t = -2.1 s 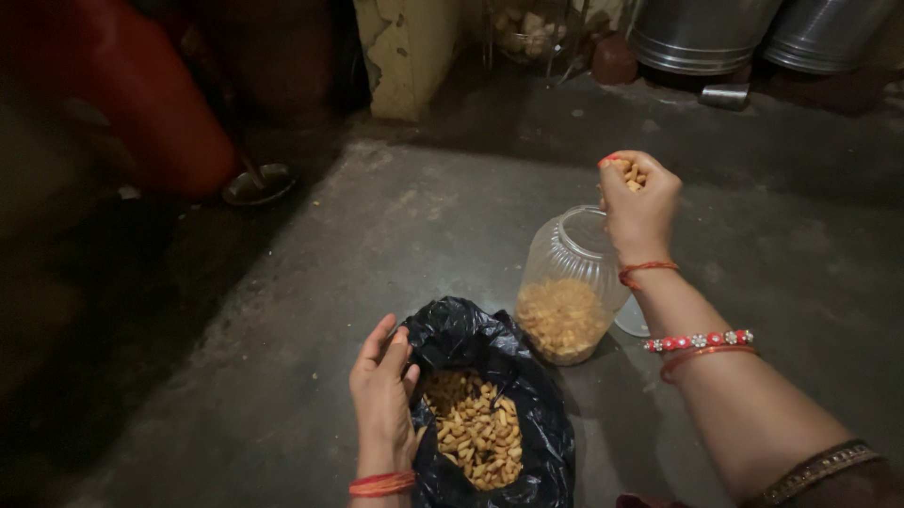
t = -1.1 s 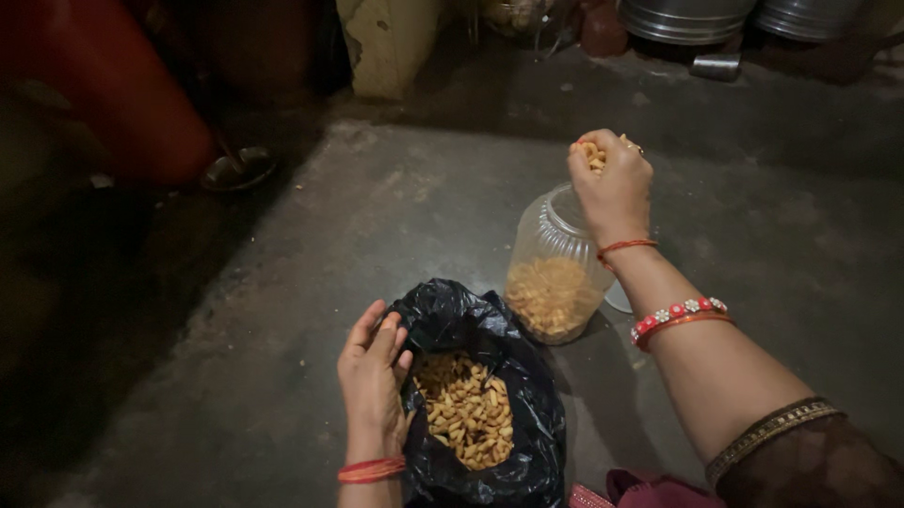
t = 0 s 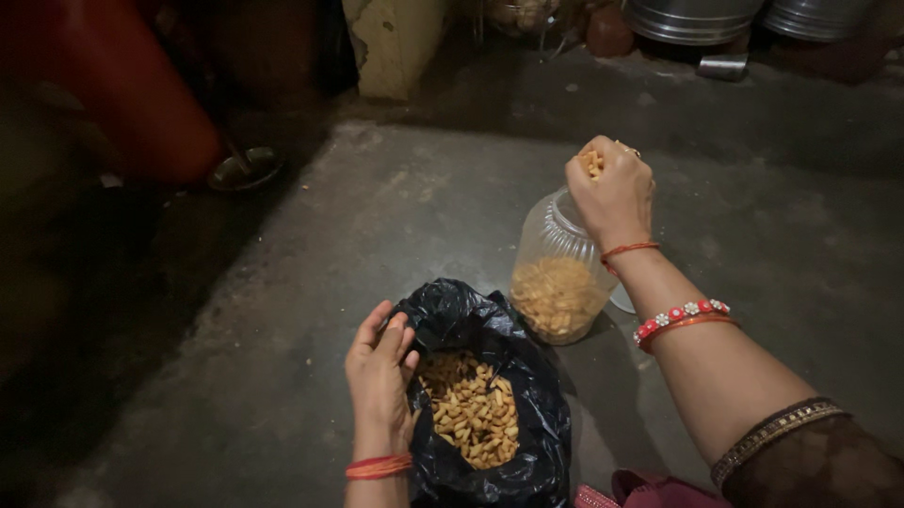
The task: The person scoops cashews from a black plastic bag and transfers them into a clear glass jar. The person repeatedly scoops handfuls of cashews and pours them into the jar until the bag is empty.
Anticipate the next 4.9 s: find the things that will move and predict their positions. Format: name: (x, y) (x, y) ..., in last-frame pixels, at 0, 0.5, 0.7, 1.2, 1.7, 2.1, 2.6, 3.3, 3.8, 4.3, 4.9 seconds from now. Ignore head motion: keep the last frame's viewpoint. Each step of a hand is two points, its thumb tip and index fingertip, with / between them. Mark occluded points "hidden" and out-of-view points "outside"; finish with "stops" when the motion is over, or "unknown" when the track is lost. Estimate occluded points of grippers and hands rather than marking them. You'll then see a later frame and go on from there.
left hand: (395, 321)/(389, 303) (399, 320)/(394, 303) (399, 320)/(394, 302) (398, 320)/(394, 303) (403, 321)/(396, 304) (401, 321)/(394, 304) (403, 326)/(399, 308) (446, 402)/(437, 368) (436, 418)/(416, 384) (433, 459)/(362, 399) (435, 432)/(402, 410)
right hand: (578, 159)/(584, 162) (574, 168)/(581, 171) (574, 168)/(580, 170) (573, 181)/(576, 180) (567, 182)/(573, 186) (569, 175)/(572, 179) (607, 154)/(593, 154) (523, 307)/(508, 308) (481, 380)/(469, 372) (507, 431)/(498, 399) (523, 441)/(562, 370)

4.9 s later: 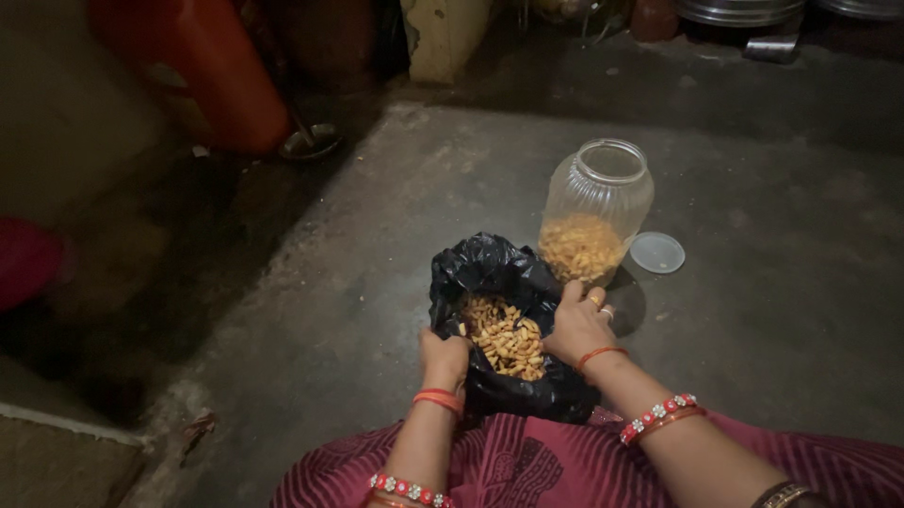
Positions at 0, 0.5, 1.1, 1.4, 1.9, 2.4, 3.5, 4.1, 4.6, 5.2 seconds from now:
black plastic bag: (506, 329) (499, 324) (495, 288) (495, 301) (487, 319) (494, 325) (495, 314) (498, 317) (500, 319) (494, 326)
handful of cashews: hidden hidden hidden hidden hidden hidden hidden hidden (462, 312) (485, 312)
left hand: (467, 338)/(441, 323) (477, 354)/(456, 336) (466, 307)/(439, 272) (456, 323)/(449, 295) (461, 331)/(433, 308) (441, 332)/(407, 309) (444, 309)/(450, 298) (446, 314)/(433, 298) stops
right hand: (539, 346)/(575, 291) (540, 362)/(561, 290) (533, 288)/(529, 257) (535, 311)/(529, 280) (506, 313)/(506, 299) (476, 323)/(486, 290) (468, 320)/(456, 302) (470, 322)/(449, 308) (464, 321)/(461, 300) (483, 286)/(475, 295)

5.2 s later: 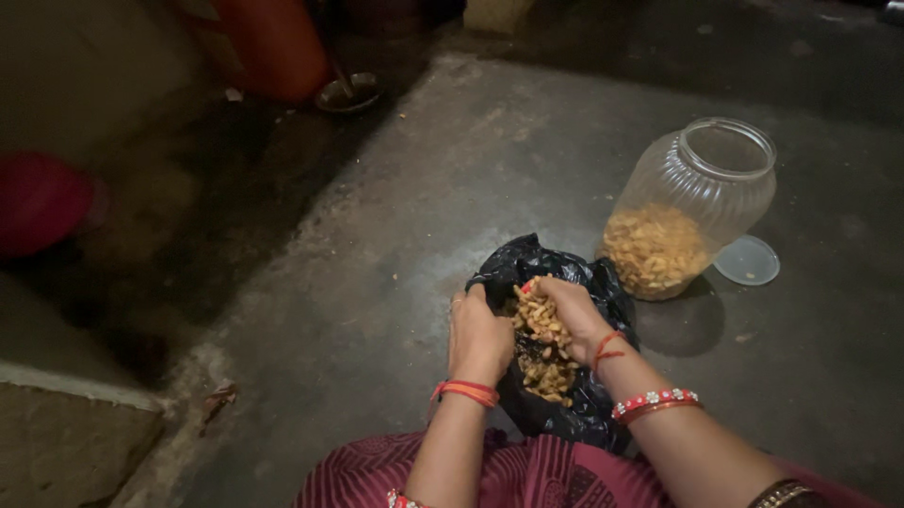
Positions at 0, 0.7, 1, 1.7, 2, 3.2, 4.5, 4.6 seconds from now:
handful of cashews: (538, 317) (540, 320) (534, 310) (536, 320) (539, 312) (634, 243) (591, 289) (602, 282)
left hand: (495, 319)/(485, 294) (494, 316)/(488, 282) (497, 301)/(487, 272) (492, 289)/(476, 260) (492, 286)/(476, 255) (513, 230)/(491, 180) (546, 278)/(541, 279) (541, 274)/(535, 274)
right hand: (539, 287)/(529, 297) (534, 282)/(527, 300) (528, 271)/(520, 291) (540, 280)/(528, 298) (536, 271)/(525, 288) (632, 190)/(619, 206) (585, 242)/(568, 264) (598, 237)/(584, 252)

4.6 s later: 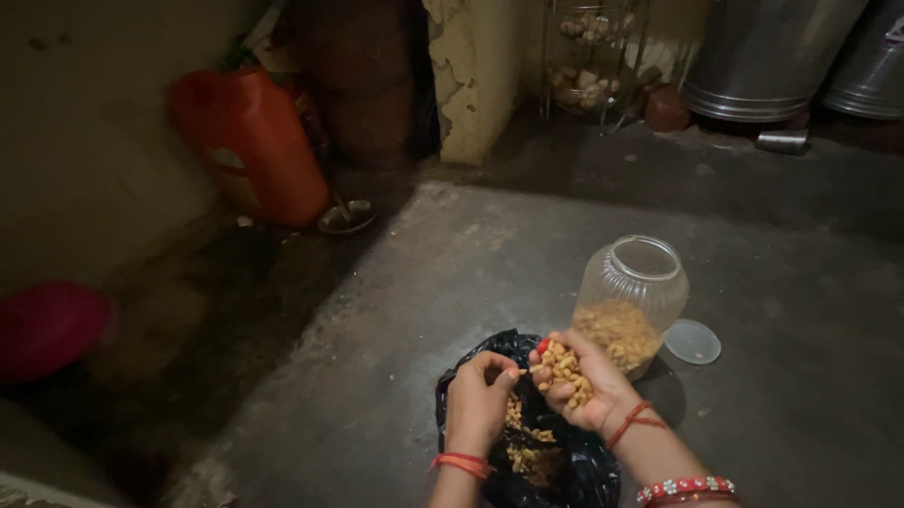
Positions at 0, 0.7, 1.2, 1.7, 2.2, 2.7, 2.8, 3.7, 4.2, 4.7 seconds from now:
handful of cashews: (564, 373) (652, 246) (676, 233) (675, 225) (669, 221) (663, 214) (659, 212) (624, 230) (621, 241) hidden
left hand: (514, 369)/(509, 369) (485, 340)/(468, 319) (464, 322)/(448, 302) (458, 321)/(443, 302) (462, 320)/(448, 305) (460, 323)/(448, 307) (462, 322)/(449, 306) (460, 323)/(449, 307) stops
right hand: (555, 335)/(546, 349) (653, 213)/(642, 222) (690, 201)/(676, 209) (697, 194)/(687, 202) (686, 190)/(671, 201) (668, 195)/(654, 209) (663, 189)/(650, 206) (614, 233)/(621, 227) (616, 246)/(618, 239) (623, 249)/(618, 243)

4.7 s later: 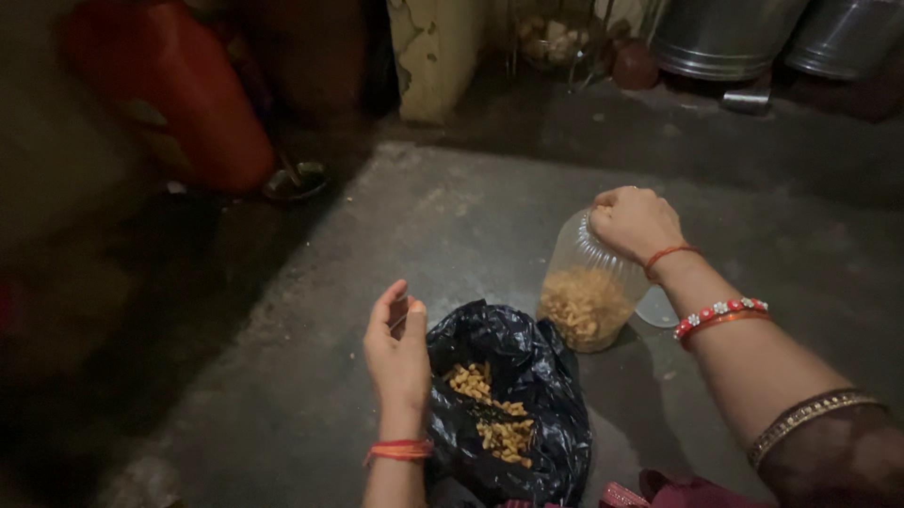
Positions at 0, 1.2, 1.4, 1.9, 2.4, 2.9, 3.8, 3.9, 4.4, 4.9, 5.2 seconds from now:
black plastic bag: (504, 402) (504, 402) (504, 402) (504, 402) (518, 441) (509, 446) (515, 438) (513, 434) (506, 448) (503, 440) (508, 438)
left hand: (417, 305)/(405, 285) (414, 315)/(402, 296) (423, 319)/(411, 298) (459, 354)/(442, 325) (489, 459)/(501, 433) (476, 461)/(475, 453) (468, 418)/(459, 408) (461, 405)/(451, 399) (477, 472)/(478, 454) (481, 497)/(477, 461) (499, 502)/(483, 458)
right hand: (602, 213)/(596, 206) (606, 217)/(600, 214) (613, 214)/(609, 209) (606, 240)/(597, 222) (550, 395)/(535, 388) (581, 484)/(533, 470) (558, 420)/(542, 391) (554, 403)/(542, 379) (580, 441)/(546, 428) (543, 444)/(562, 448) (563, 480)/(548, 452)

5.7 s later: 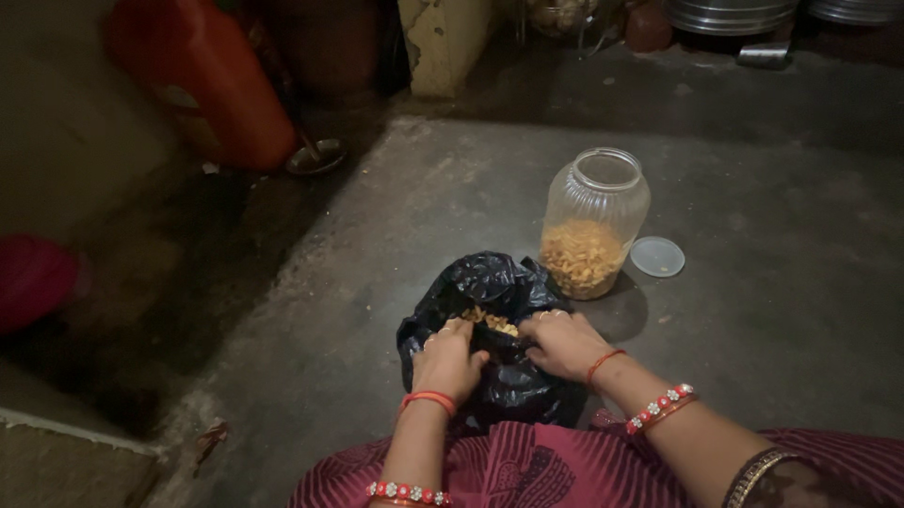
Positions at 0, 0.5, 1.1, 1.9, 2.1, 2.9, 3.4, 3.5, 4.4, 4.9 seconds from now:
handful of cashews: hidden hidden hidden (504, 333) (511, 339) (528, 331) (532, 316) (535, 307) (625, 161) (633, 153)
left hand: (486, 357)/(472, 331) (477, 375)/(468, 358) (470, 361)/(460, 347) (474, 317)/(478, 321) (482, 309)/(489, 312) (494, 298)/(498, 293) (474, 312)/(462, 312) (470, 324)/(459, 310) (474, 314)/(462, 293) (472, 305)/(458, 282)
right hand: (530, 354)/(525, 337) (510, 377)/(491, 365) (501, 360)/(490, 338) (505, 325)/(497, 328) (515, 314)/(508, 320) (533, 309)/(527, 315) (538, 293)/(530, 296) (540, 282)/(531, 285) (639, 138)/(630, 134) (661, 119)/(646, 124)

